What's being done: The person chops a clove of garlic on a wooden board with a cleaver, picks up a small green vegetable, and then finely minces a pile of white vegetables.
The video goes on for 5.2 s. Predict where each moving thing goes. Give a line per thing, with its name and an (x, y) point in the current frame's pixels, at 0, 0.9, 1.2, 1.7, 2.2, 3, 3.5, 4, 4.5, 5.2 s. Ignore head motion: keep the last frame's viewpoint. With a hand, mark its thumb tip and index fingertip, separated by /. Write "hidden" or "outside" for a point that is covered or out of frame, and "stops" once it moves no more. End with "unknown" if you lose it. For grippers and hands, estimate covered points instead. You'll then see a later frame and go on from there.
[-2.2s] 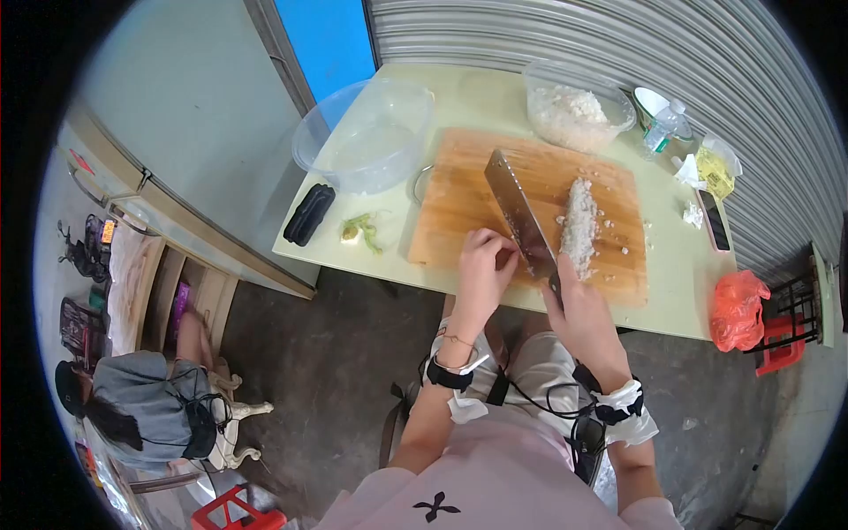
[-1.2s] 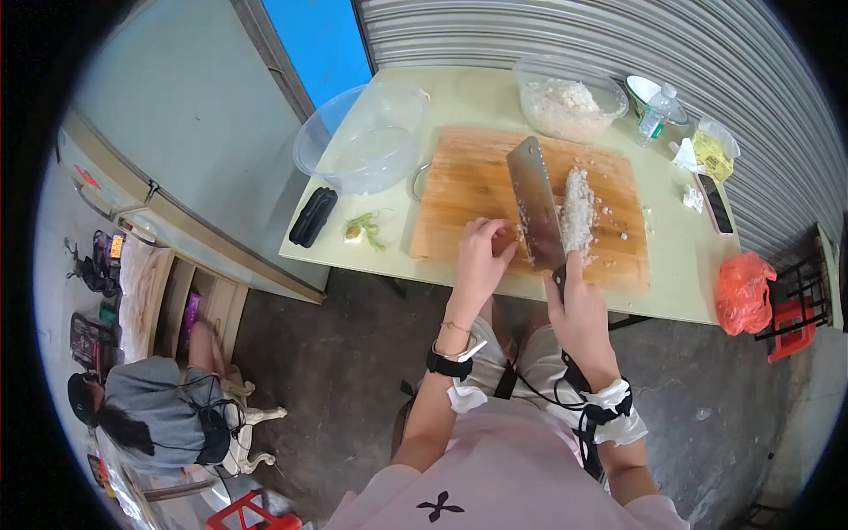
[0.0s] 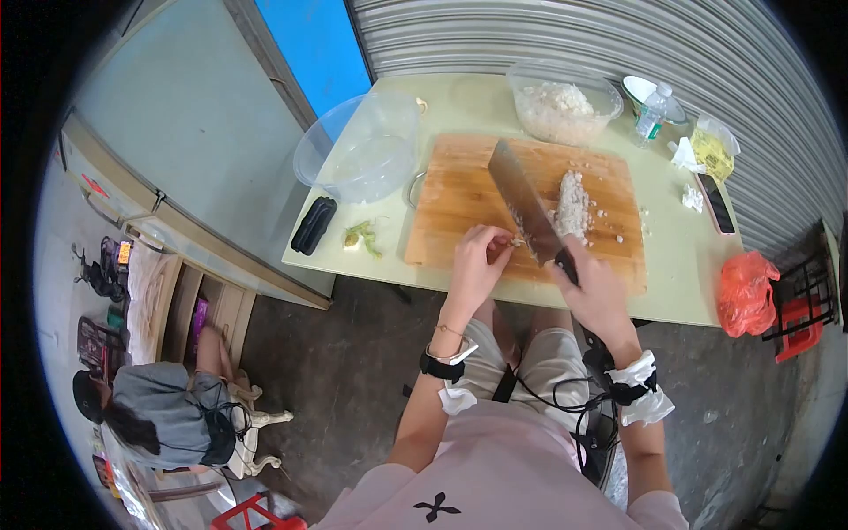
steel cleaver with black handle: (527, 212) (532, 208) (532, 196) (522, 206) (535, 212) (491, 225) (565, 205) (491, 227) (563, 205) (450, 238)
left hand: (509, 249)/(507, 237) (505, 252)/(503, 239) (504, 254)/(502, 238) (506, 253)/(503, 239) (507, 254)/(504, 239) (390, 274)/(388, 269) (410, 272)/(408, 268) (394, 282)/(391, 278) (414, 278)/(411, 273) (463, 232)/(438, 201)
right hand: (554, 266)/(566, 245) (554, 257)/(566, 237) (557, 251)/(565, 232) (547, 256)/(558, 233) (557, 263)/(568, 236) (520, 267)/(532, 241) (583, 253)/(595, 232) (518, 265)/(531, 248) (580, 250)/(592, 237) (480, 296)/(481, 261)

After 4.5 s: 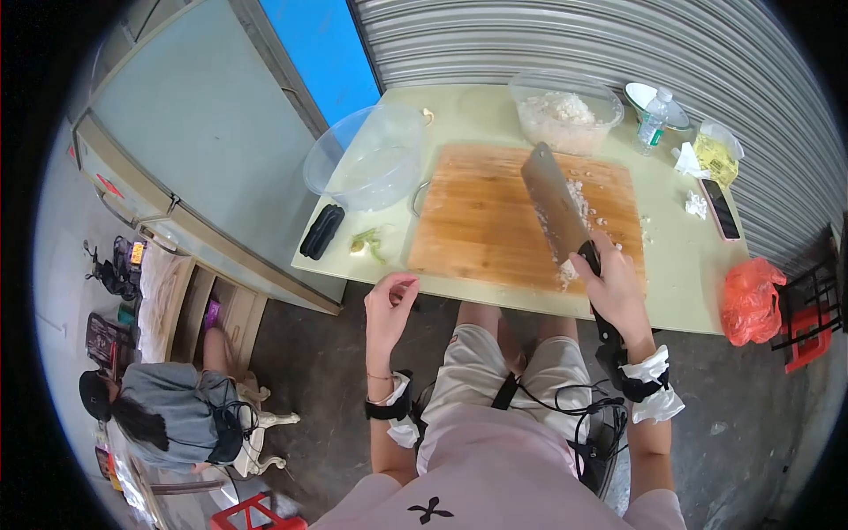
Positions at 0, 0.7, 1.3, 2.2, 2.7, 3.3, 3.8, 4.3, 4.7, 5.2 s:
steel cleaver with black handle: (558, 212) (447, 245) (474, 243) (553, 220) (560, 216) (579, 235) (552, 285) (556, 293) (567, 280) (582, 261)
left hand: (415, 283)/(413, 279) (460, 239)/(438, 209) (465, 239)/(457, 207) (552, 223)/(540, 185) (561, 223)/(546, 188) (518, 215)/(487, 171) (506, 263)/(496, 229) (509, 277)/(494, 262) (520, 263)/(494, 246) (537, 244)/(510, 226)
right hand: (574, 257)/(587, 244) (474, 301)/(476, 267) (486, 315)/(490, 271) (553, 299)/(561, 261) (560, 304)/(567, 256) (617, 317)/(601, 252) (625, 358)/(590, 300) (638, 353)/(596, 303) (651, 332)/(602, 287) (661, 304)/(612, 263)

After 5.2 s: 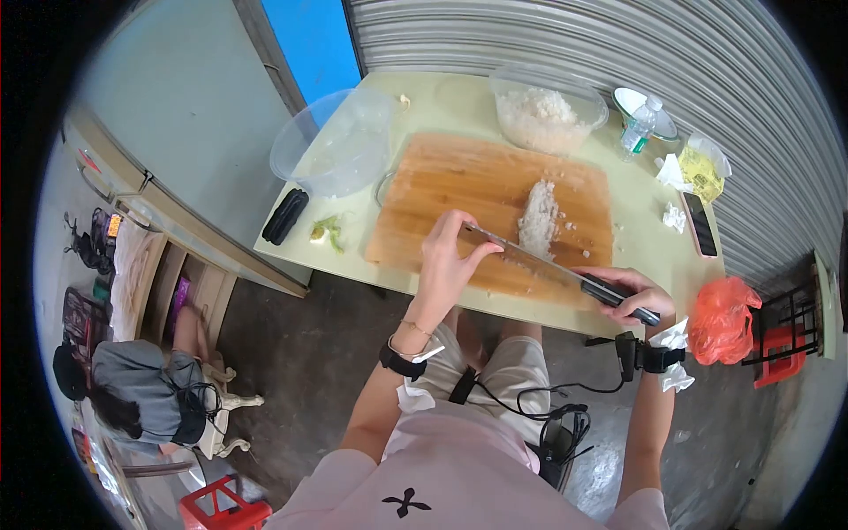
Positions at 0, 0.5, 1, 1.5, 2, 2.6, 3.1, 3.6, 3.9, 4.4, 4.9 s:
steel cleaver with black handle: (543, 268) (544, 286) (550, 291) (554, 275) (557, 253) (562, 238) (555, 234) (500, 256) (485, 259) (485, 242) (501, 232)
left hand: (497, 246)/(470, 224) (496, 268)/(467, 252) (502, 276)/(473, 256) (510, 259)/(482, 237) (515, 237)/(483, 218) (519, 226)/(486, 207) (511, 220)/(476, 202) (450, 235)/(418, 214) (449, 240)/(420, 216) (318, 243)/(307, 231) (316, 236)/(307, 227)
right hand: (624, 320)/(576, 271) (626, 339)/(581, 289) (633, 333)/(582, 296) (639, 312)/(593, 276) (638, 290)/(593, 251) (641, 282)/(600, 243) (641, 280)/(597, 237) (582, 310)/(547, 260) (558, 320)/(526, 271) (540, 308)/(532, 281) (538, 313)/(537, 268)

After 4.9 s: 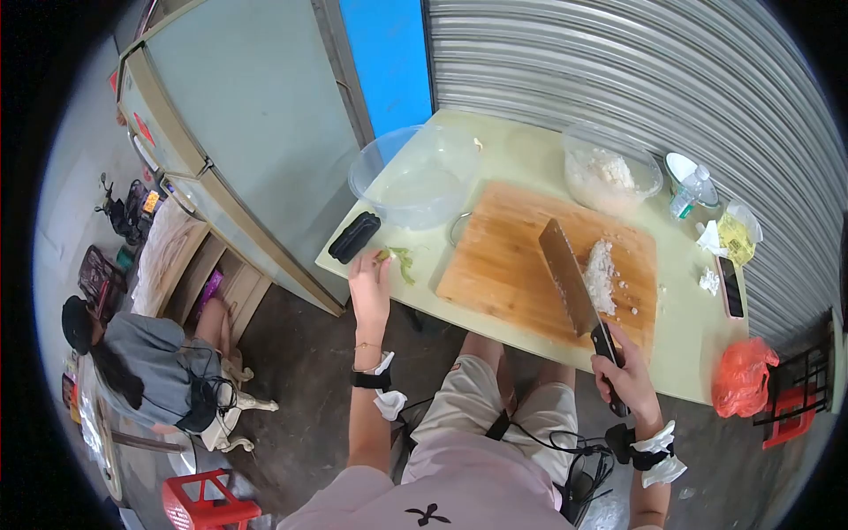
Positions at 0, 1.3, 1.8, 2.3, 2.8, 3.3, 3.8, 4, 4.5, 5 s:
small green and white vegetable stub: (382, 256) (540, 299) stops
left hand: (387, 262)/(379, 252) (542, 308)/(538, 292) (543, 308)/(537, 292) (539, 308)/(543, 290) (541, 307)/(539, 289) (538, 306)/(537, 290) (537, 306)/(537, 292) (538, 305)/(537, 291) (546, 309)/(539, 285) (544, 307)/(543, 285)
right hand: (595, 360)/(597, 320) (592, 360)/(599, 317) (577, 360)/(583, 321) (585, 354)/(590, 317) (588, 353)/(593, 312) (583, 352)/(586, 314) (583, 350)/(586, 310) (583, 350)/(588, 311) (582, 351)/(586, 312) (592, 353)/(597, 310)

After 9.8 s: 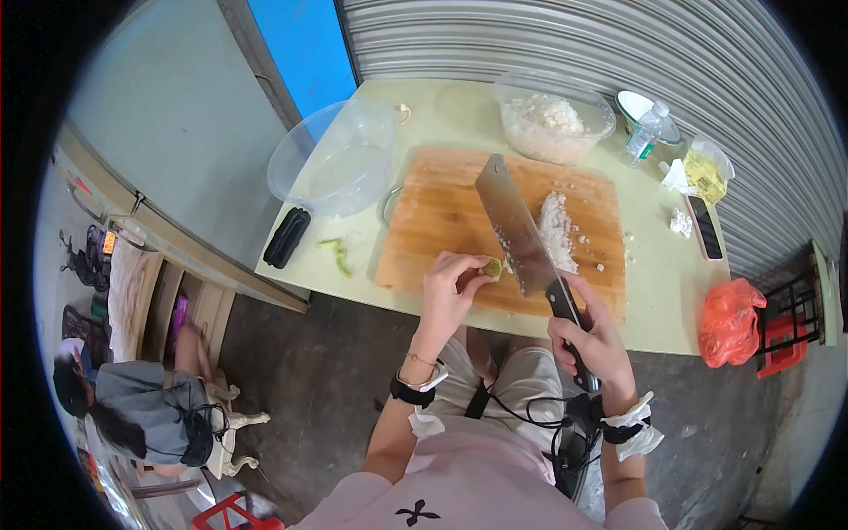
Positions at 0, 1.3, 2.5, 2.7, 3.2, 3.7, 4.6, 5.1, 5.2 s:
steel cleaver with black handle: (521, 235) (524, 242) (497, 253) (495, 237) (493, 252) (483, 249) (511, 245) (509, 244) (503, 257)
small green and white vegetable stub: (492, 268) (469, 256) (480, 258) (481, 257) (480, 254) (469, 259) (470, 267) (471, 277) (471, 276)
left hand: (485, 277)/(484, 262) (475, 267)/(456, 238) (478, 266)/(469, 253) (477, 267)/(468, 253) (479, 263)/(467, 246) (472, 268)/(460, 254) (477, 276)/(463, 261) (479, 286)/(462, 267) (476, 285)/(465, 267)
right hand: (552, 324)/(554, 273) (558, 334)/(559, 280) (533, 333)/(533, 285) (538, 330)/(534, 278) (529, 332)/(526, 282) (527, 321)/(518, 294) (552, 312)/(546, 282) (548, 320)/(543, 286) (541, 322)/(535, 290)

